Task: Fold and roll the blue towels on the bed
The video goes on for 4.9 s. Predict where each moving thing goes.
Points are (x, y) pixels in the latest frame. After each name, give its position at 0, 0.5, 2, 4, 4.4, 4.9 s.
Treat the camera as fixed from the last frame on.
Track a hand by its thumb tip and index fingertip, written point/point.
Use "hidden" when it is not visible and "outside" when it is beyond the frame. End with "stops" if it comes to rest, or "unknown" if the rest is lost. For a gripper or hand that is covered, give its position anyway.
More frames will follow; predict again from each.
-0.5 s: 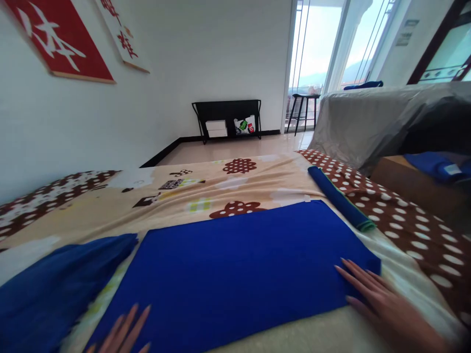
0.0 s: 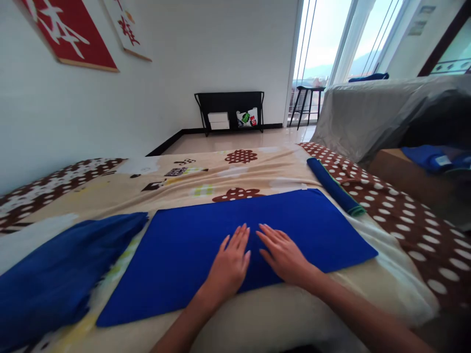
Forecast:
left hand: (246, 254)/(248, 231) (134, 305)/(136, 274) (244, 209)/(240, 199) (154, 283)/(154, 249) (206, 216)/(206, 207) (163, 230)/(157, 220)
right hand: (264, 247)/(253, 233) (370, 256)/(362, 234) (248, 215)/(247, 203) (334, 241)/(326, 218) (283, 206)/(279, 197) (312, 200)/(314, 191)

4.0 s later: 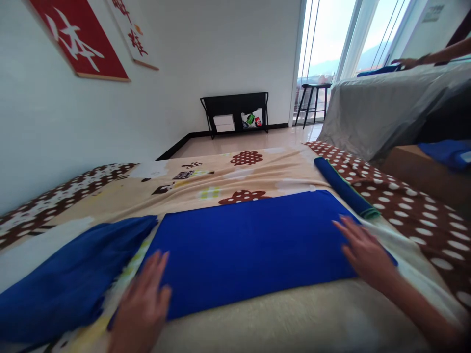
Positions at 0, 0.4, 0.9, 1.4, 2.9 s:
blue towel with white tag: (247, 247) (247, 247) (247, 247) (247, 247) (270, 169)
left hand: (163, 287)/(162, 253) (212, 219)/(213, 209) (171, 233)/(165, 223) (189, 247)/(194, 233) (77, 33)/(75, 34)
right hand: (345, 245)/(335, 221) (290, 208)/(286, 199) (320, 202)/(322, 192) unknown

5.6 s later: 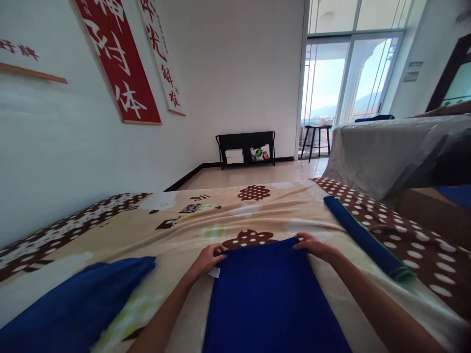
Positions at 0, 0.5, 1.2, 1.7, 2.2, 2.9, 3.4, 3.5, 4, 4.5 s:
blue towel with white tag: (269, 297) (270, 293) (271, 292) (270, 295) (276, 311) (273, 319) stops
left hand: (229, 254)/(226, 253) (233, 240)/(230, 238) (232, 241)/(229, 239) (233, 244)/(230, 238) (240, 264)/(241, 248) (226, 333)/(236, 301) outside outside/(237, 336) (230, 288)/(234, 265) (240, 261)/(237, 246)

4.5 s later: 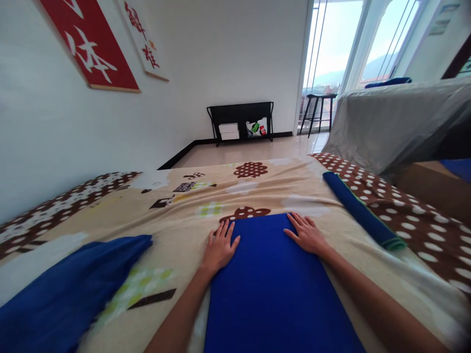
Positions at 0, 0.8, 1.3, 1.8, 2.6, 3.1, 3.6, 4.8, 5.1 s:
blue towel with white tag: (271, 279) (271, 279) (269, 300) (268, 290) (265, 287) (265, 288) (266, 291) (266, 277) (266, 274)
left hand: (236, 238)/(232, 224) outside outside outside outside/(252, 347) unknown
right hand: (286, 230)/(288, 214) outside/(342, 349) outside (354, 333)/(343, 325) (317, 344)/(314, 331) outside/(341, 336) (357, 347)/(342, 334) (326, 326)/(318, 293) (301, 318)/(291, 285)

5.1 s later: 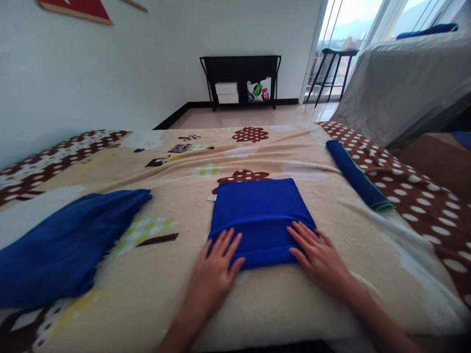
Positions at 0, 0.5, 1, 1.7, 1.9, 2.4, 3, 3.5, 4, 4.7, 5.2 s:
blue towel with white tag: (261, 224) (260, 223) (260, 235) (260, 232) (258, 233) (260, 234) (258, 235) (258, 228) (258, 235) stops
left hand: (242, 261)/(244, 237) (214, 278)/(230, 260) (212, 270)/(227, 252) (245, 268)/(253, 246) (220, 259)/(223, 238) (225, 239)/(225, 223) (207, 229)/(213, 215) (205, 270)/(224, 254) (243, 258)/(252, 237) (224, 232)/(225, 216) (225, 222)/(225, 205)
right hand: (290, 255)/(284, 232) (324, 259)/(310, 251) (320, 257)/(307, 248) (280, 268)/(270, 245) (297, 253)/(295, 229) (295, 233)/(297, 215) (309, 221)/(309, 206) (317, 251)/(300, 245) (277, 251)/(266, 232) (284, 223)/(284, 206) (286, 216)/(285, 199)

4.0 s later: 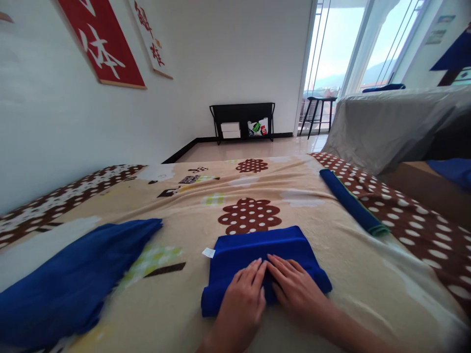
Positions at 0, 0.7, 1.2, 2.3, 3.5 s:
blue towel with white tag: (263, 263) (263, 268) (262, 267) (261, 276) (262, 278)
left hand: (250, 288)/(258, 264) (231, 261)/(232, 244) (232, 250)/(231, 233) (221, 306)/(232, 281) (215, 293)/(225, 277)
right hand: (283, 279)/(271, 260) (288, 249)/(287, 233) (289, 243)/(287, 226) (313, 290)/(295, 272) (311, 277)/(299, 269)

